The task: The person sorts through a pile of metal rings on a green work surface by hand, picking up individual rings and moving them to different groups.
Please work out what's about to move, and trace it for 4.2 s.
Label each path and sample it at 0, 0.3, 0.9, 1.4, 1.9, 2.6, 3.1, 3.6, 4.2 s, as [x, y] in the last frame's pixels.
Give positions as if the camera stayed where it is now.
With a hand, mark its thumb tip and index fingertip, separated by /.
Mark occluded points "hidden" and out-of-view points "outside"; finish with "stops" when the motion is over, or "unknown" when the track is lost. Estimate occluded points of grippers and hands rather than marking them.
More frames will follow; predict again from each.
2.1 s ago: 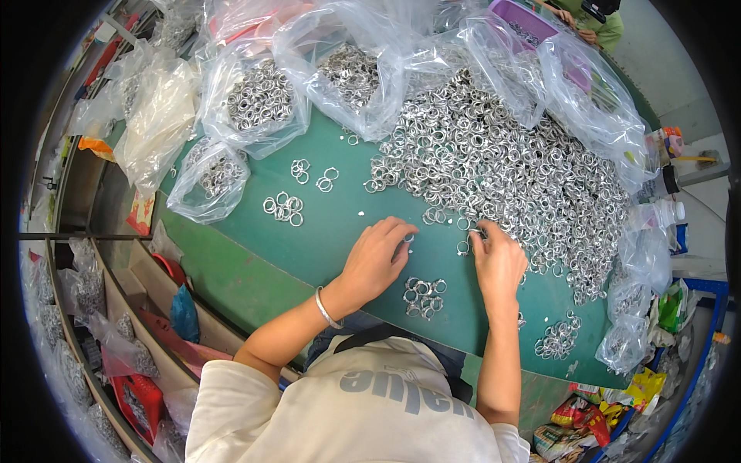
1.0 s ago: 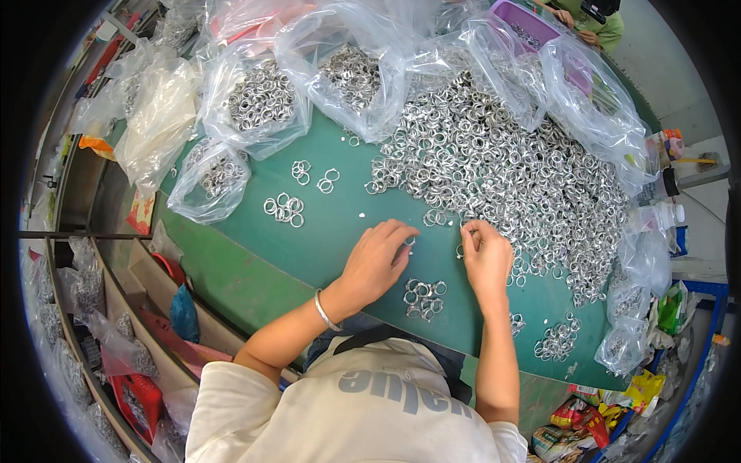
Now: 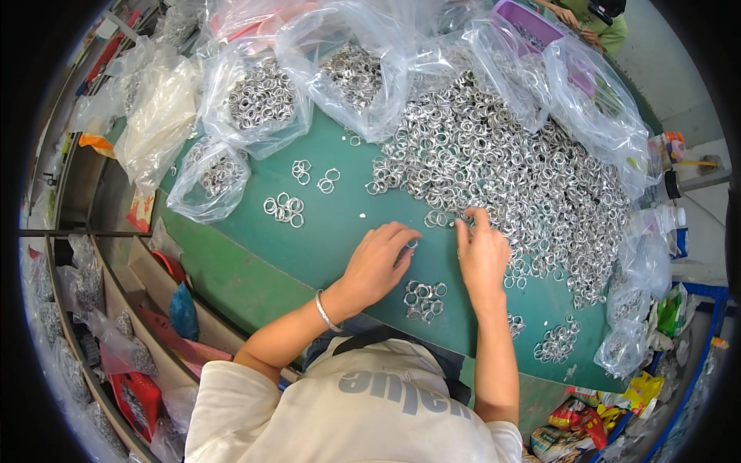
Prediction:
handful of silver rings: [484, 227] [480, 225] [489, 226] [498, 228] [481, 227] [482, 230] [479, 238] [476, 247] [435, 282]
right hand: [463, 219]/[471, 215] [470, 219]/[470, 219] [466, 202]/[469, 196] [495, 203]/[489, 199] [476, 208]/[471, 205] [477, 215]/[473, 211] [464, 217]/[459, 218] [444, 240]/[446, 241] [427, 285]/[428, 279]

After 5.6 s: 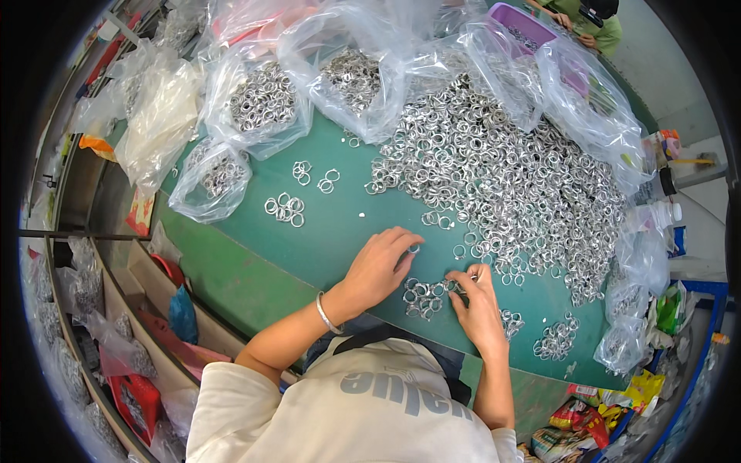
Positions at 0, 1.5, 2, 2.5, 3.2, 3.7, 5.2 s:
handful of silver rings: [472, 279] [564, 332] [569, 339] [571, 333] [564, 330] hidden hidden
silver metal ring: hidden hidden hidden hidden hidden [569, 312] [545, 298]
left hand: [408, 257]/[420, 241] [403, 257]/[416, 242] [403, 258]/[417, 242] [403, 259]/[416, 243] [402, 258]/[415, 243] [407, 259]/[418, 239] [477, 317]/[488, 309]
right hand: [455, 295]/[451, 276] [556, 330]/[562, 326] [564, 339]/[568, 331] [568, 337]/[573, 332] [558, 334]/[564, 327] [564, 319]/[565, 316] [549, 301]/[547, 286]

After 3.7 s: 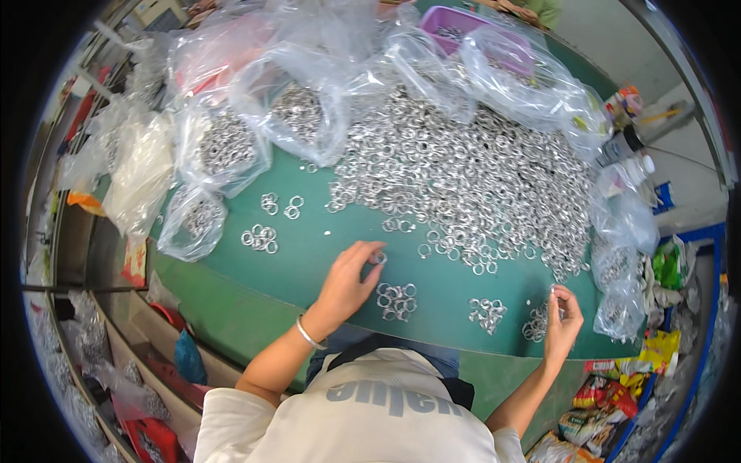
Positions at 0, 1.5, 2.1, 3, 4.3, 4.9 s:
silver metal ring: [553, 289] [523, 280] [451, 293] [327, 235] [297, 241] hidden
left hand: [377, 267]/[383, 246] [457, 311]/[467, 301] [452, 299]/[462, 291] [319, 239]/[328, 233] [299, 253]/[297, 249] [243, 237]/[223, 225]
right hand: [550, 297]/[550, 294] [526, 281]/[523, 268] [449, 306]/[452, 285] [440, 301]/[439, 282] [426, 306]/[423, 291] [426, 306]/[423, 291]

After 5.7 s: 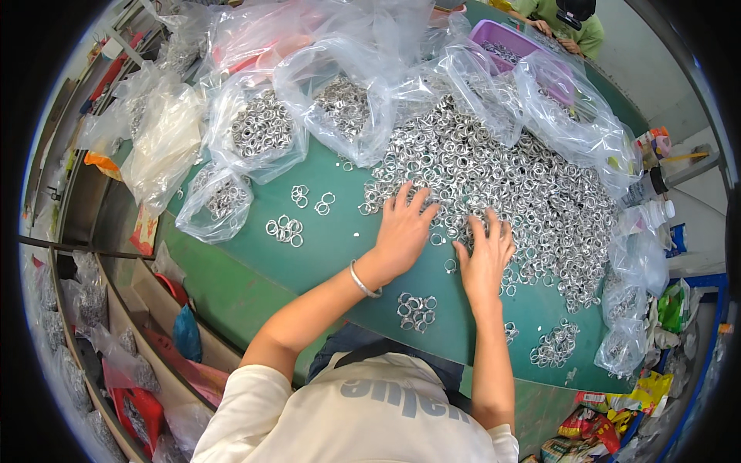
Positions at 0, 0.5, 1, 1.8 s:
left hand: [423, 230]/[438, 204] [380, 221]/[389, 202] [403, 248]/[405, 229] [399, 253]/[400, 238]
right hand: [458, 245]/[472, 219] [505, 260]/[504, 251] [443, 253]/[445, 246] [422, 238]/[430, 216]

